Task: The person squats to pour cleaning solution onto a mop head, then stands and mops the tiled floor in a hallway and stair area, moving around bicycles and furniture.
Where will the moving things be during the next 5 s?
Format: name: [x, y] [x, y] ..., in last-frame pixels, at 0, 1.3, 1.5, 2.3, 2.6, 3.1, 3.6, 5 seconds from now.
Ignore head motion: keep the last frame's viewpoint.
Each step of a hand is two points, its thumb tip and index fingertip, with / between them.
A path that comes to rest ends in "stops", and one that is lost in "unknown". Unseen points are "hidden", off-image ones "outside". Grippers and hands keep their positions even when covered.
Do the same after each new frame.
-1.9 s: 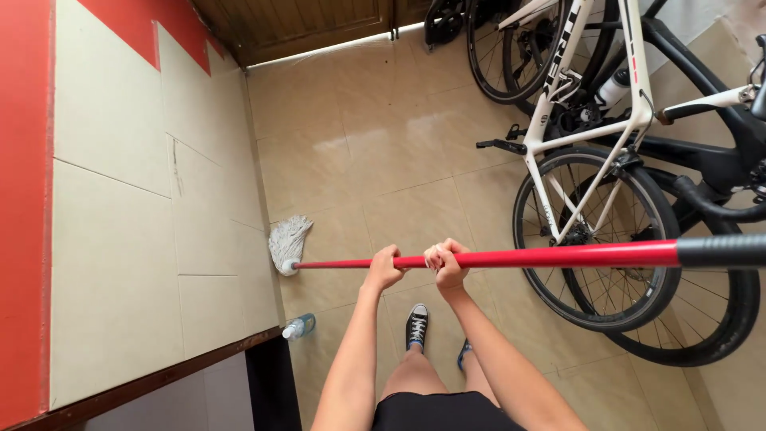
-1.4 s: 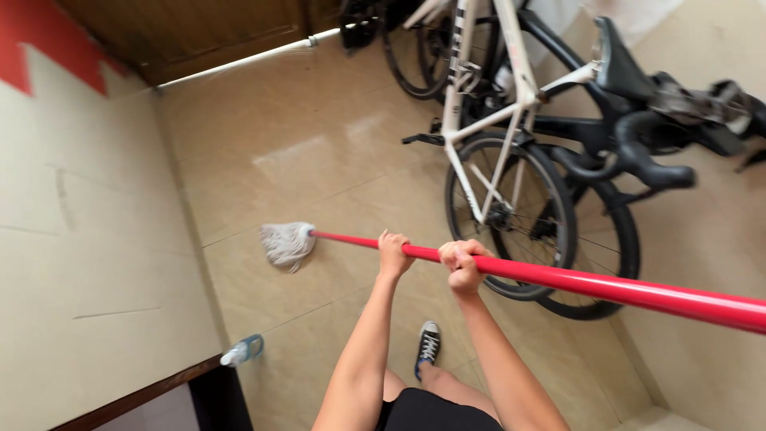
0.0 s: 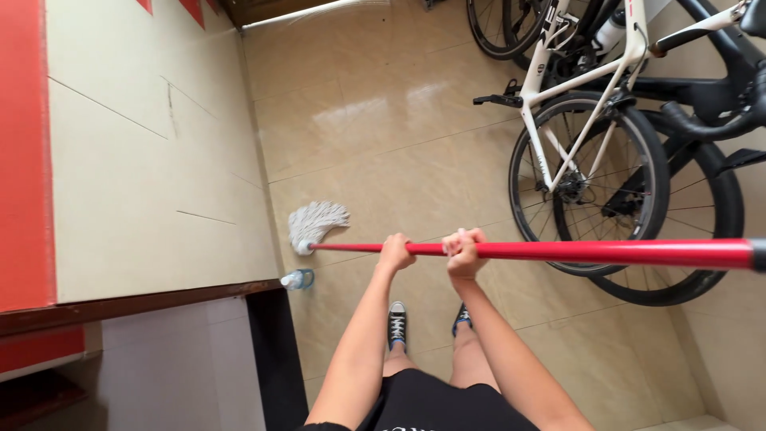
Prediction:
string mop with red handle: [371, 248] [624, 230] [586, 214] [468, 190] [508, 240] [608, 336] [536, 270] [576, 323]
left hand: [412, 258]/[413, 255] [674, 269]/[665, 268] [619, 253]/[620, 248] [482, 226]/[486, 223] [528, 274]/[533, 273] [636, 378]/[640, 384] [558, 308]/[562, 307] [569, 349]/[572, 353]
right hand: [462, 231]/[464, 247] outside [742, 274]/[736, 283] [566, 219]/[561, 234] [630, 298]/[628, 311] outside [672, 353]/[667, 364] [703, 415]/[691, 427]

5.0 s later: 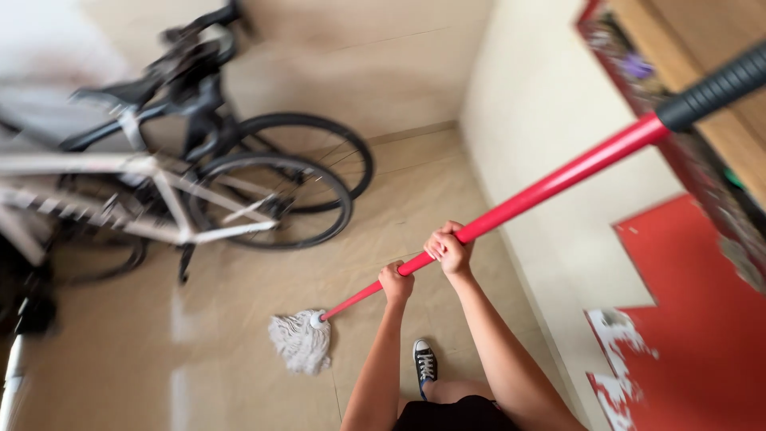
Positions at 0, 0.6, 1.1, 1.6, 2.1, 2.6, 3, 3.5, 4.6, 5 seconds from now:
string mop with red handle: [371, 290] [316, 309] [162, 327] [228, 301] [362, 269] [312, 280] [220, 287] [262, 286] [362, 345] [313, 345]
left hand: [402, 276]/[406, 274] [354, 309]/[360, 305] [217, 333]/[219, 330] [286, 297]/[279, 299] [409, 275]/[411, 272] [362, 292]/[365, 290] [269, 304]/[274, 306] [310, 302]/[313, 303] [406, 366]/[405, 353] [354, 355]/[359, 352]
right hand: [433, 234]/[444, 244] [393, 277]/[397, 290] [198, 314]/[212, 326] [286, 281]/[293, 292] [448, 250]/[453, 260] [403, 274]/[404, 288] [282, 313]/[279, 315] [337, 298]/[332, 304] [449, 364]/[443, 375] [360, 356]/[363, 378]

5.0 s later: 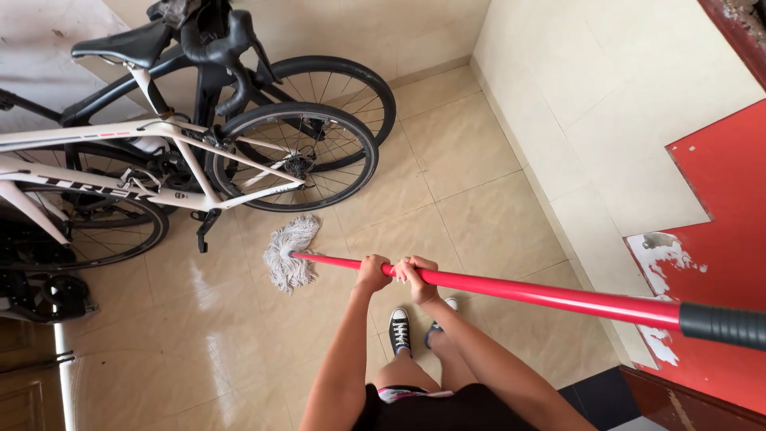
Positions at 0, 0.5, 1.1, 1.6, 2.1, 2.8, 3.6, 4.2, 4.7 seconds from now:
string mop with red handle: [351, 263] [460, 210] [542, 180] [497, 141] [593, 139] [550, 149] [551, 154] [603, 184] [505, 133]
left hand: [387, 275]/[392, 272] [493, 218]/[494, 223] [580, 210]/[576, 208] [521, 176]/[520, 176] [631, 171]/[624, 173] [575, 187]/[574, 182] [577, 195]/[576, 192] [637, 221]/[637, 217] [516, 172]/[519, 170]
right hand: [401, 259]/[406, 279] [538, 195]/[541, 217] [665, 183]/[661, 197] [596, 142]/[594, 157] [733, 137]/[735, 145] [654, 177]/[652, 186] [663, 178]/[656, 189] [761, 197]/[747, 218] [591, 153]/[590, 160]

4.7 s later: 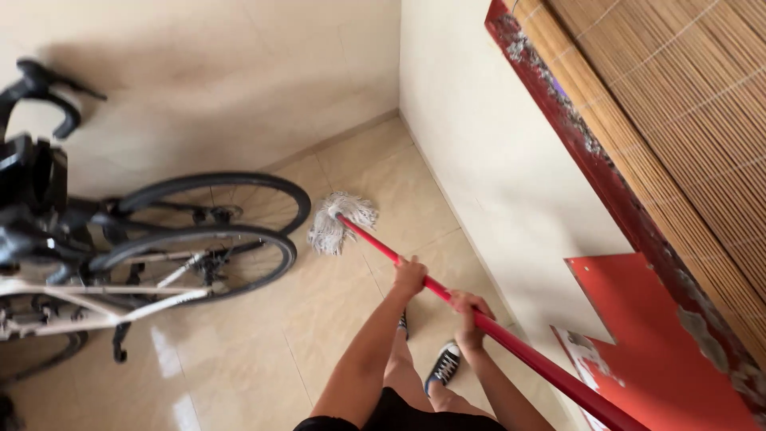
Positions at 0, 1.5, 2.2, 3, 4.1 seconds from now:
string mop with red handle: [390, 254] [538, 362] [442, 230] outside [507, 251]
left hand: [418, 279]/[422, 275] [534, 387]/[560, 387] [431, 254]/[449, 256] outside [488, 279]/[494, 279]
right hand: [461, 298]/[459, 309] outside [482, 282]/[474, 282] outside [555, 316]/[543, 324]

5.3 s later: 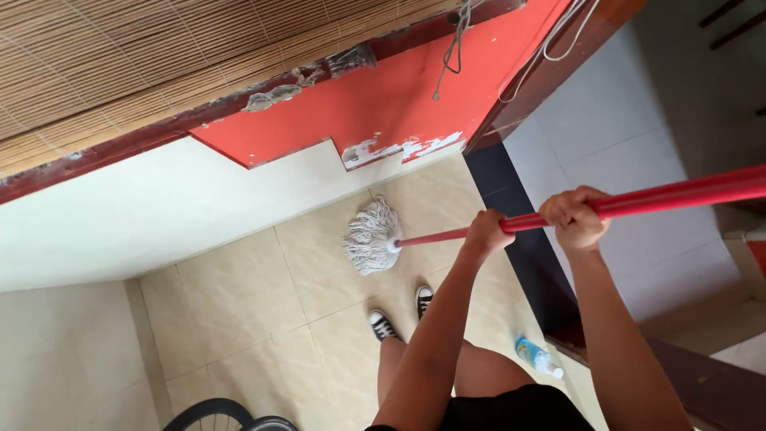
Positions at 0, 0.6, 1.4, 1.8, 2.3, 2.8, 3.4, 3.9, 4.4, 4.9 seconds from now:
string mop with red handle: [458, 233] [291, 325] [328, 281] [434, 195] [453, 228] [350, 322] [427, 228] [518, 139] [496, 225] [523, 353]
left hand: [511, 238]/[510, 233] [338, 316]/[338, 309] [359, 271]/[360, 271] [460, 188]/[459, 179] [486, 215]/[482, 209] [382, 308]/[381, 302] [455, 216]/[453, 211] [550, 134]/[549, 129] [523, 218]/[521, 215] [524, 317]/[521, 313]
right hand: [560, 210]/[572, 222] [352, 295]/[355, 298] [371, 247]/[385, 259] [484, 155]/[495, 158] [519, 174]/[535, 176] [392, 296]/[402, 302] [495, 173]/[505, 180] [611, 65]/[624, 77] [574, 172]/[592, 179] [565, 295]/[585, 290]

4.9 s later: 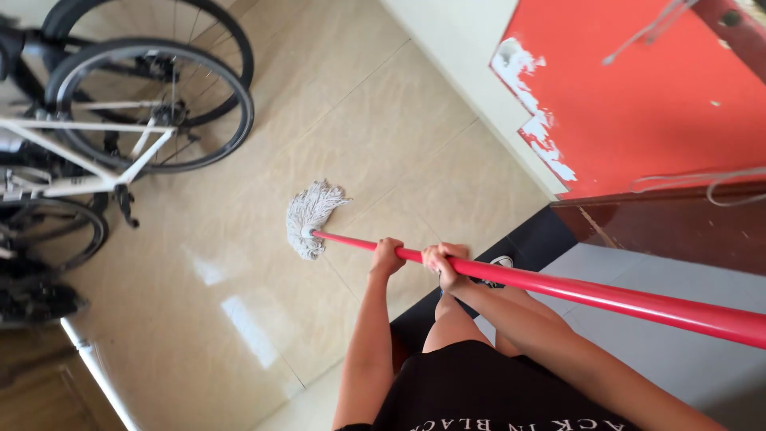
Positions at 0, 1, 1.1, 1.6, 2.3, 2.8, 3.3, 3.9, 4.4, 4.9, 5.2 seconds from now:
string mop with red handle: [366, 245] [559, 230] [620, 233] [713, 258] [484, 261] [410, 292] [431, 275] [423, 270] [359, 238] [318, 230] [296, 234]
left hand: [403, 256]/[406, 253] [571, 241]/[571, 239] [625, 251]/[628, 247] [720, 292]/[727, 288] [521, 257]/[520, 249] [442, 273]/[442, 271] [461, 253]/[461, 253] [455, 241]/[455, 242] [393, 214]/[394, 214] [364, 263]/[343, 267] [363, 270]/[349, 277]
right hand: [429, 251]/[440, 270] [703, 254]/[702, 277] outside outside [590, 256]/[603, 274] [463, 277]/[483, 289] [483, 252]/[506, 262] [477, 247]/[500, 255] [380, 213]/[387, 213] [309, 226]/[306, 198] [278, 230]/[271, 205]

